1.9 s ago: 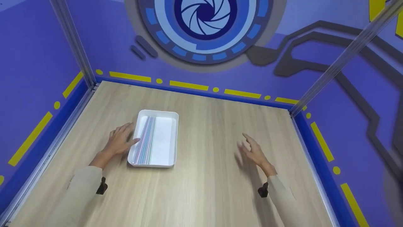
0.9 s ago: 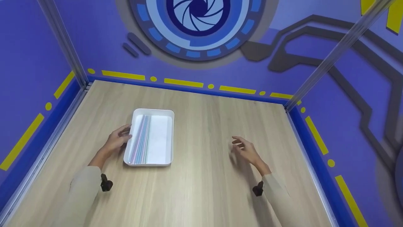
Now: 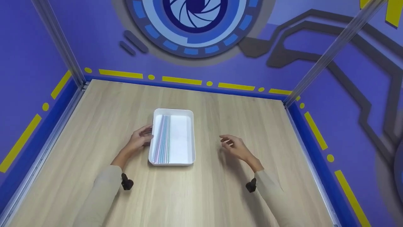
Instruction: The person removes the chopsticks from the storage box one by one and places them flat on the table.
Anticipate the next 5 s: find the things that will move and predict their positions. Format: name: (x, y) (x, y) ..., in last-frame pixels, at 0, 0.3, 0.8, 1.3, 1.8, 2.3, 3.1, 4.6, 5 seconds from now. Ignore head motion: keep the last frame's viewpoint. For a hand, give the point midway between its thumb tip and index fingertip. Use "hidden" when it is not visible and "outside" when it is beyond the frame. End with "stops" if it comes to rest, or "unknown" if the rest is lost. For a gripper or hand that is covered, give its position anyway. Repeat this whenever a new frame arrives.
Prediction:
pale green chopstick: (170, 139) (175, 139) (175, 139) (175, 139) (175, 139) (177, 139) (181, 139) (189, 133) (201, 132)
right hand: (223, 142) (214, 142) (192, 134) (180, 133) (179, 135) (180, 135) (183, 135) (190, 128) (202, 128)

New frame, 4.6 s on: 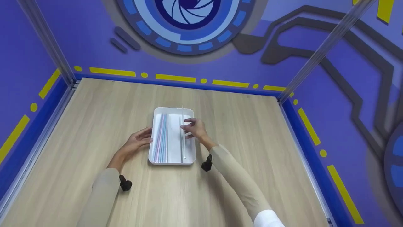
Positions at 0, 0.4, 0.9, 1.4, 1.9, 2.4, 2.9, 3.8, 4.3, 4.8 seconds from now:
pale green chopstick: (184, 132) (196, 130) (208, 132) (206, 136) (200, 140) stops
right hand: (185, 127) (197, 126) (209, 127) (208, 132) (201, 135) (200, 135) (203, 131) (174, 135) stops

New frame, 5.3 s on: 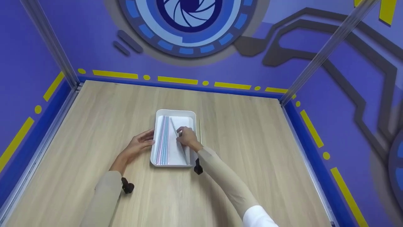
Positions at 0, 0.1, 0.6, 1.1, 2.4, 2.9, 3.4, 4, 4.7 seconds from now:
pale green chopstick: (178, 139) (179, 139) (180, 135) (190, 132) (208, 142) stops
right hand: (180, 138) (180, 137) (181, 132) (191, 129) (210, 138) (209, 139) (209, 139) (208, 130) (180, 128)

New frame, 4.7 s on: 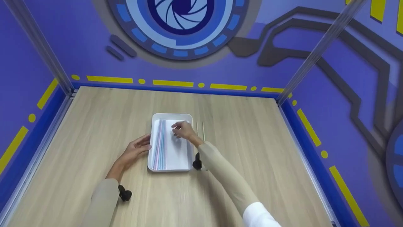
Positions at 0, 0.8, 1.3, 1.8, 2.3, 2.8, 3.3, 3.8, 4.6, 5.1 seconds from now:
pink chopstick: (165, 144) (169, 144) (175, 143) (175, 143) (182, 139) (198, 138) (210, 140) stops
right hand: (176, 132) (171, 137) (175, 138) (174, 136) (181, 131) (200, 131) (211, 134) stops

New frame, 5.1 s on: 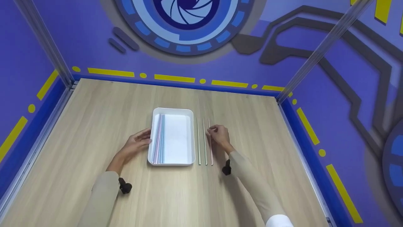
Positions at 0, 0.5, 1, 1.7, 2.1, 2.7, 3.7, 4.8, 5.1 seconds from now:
light blue chopstick: (164, 138) (164, 138) (164, 138) (164, 138) (167, 138) (175, 138) (180, 135) (201, 133) (208, 133)
right hand: (210, 132) (197, 126) (178, 133) (168, 134) (170, 135) (175, 135) (180, 131) (202, 129) (208, 130)

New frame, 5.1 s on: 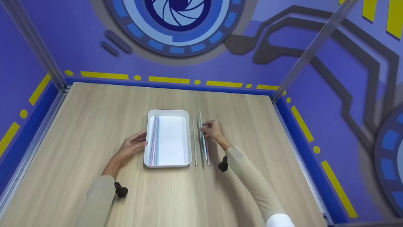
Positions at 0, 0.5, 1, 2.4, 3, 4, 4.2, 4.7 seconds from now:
light blue chopstick: (203, 134) (210, 136) (213, 140) stops
light blue chopstick: (158, 140) (158, 140) (158, 140) (158, 140) (158, 140) (158, 140) (158, 140) (166, 140)
right hand: (203, 130) (211, 132) (214, 136) (212, 131) (193, 127) (162, 137) (162, 137) (168, 139)

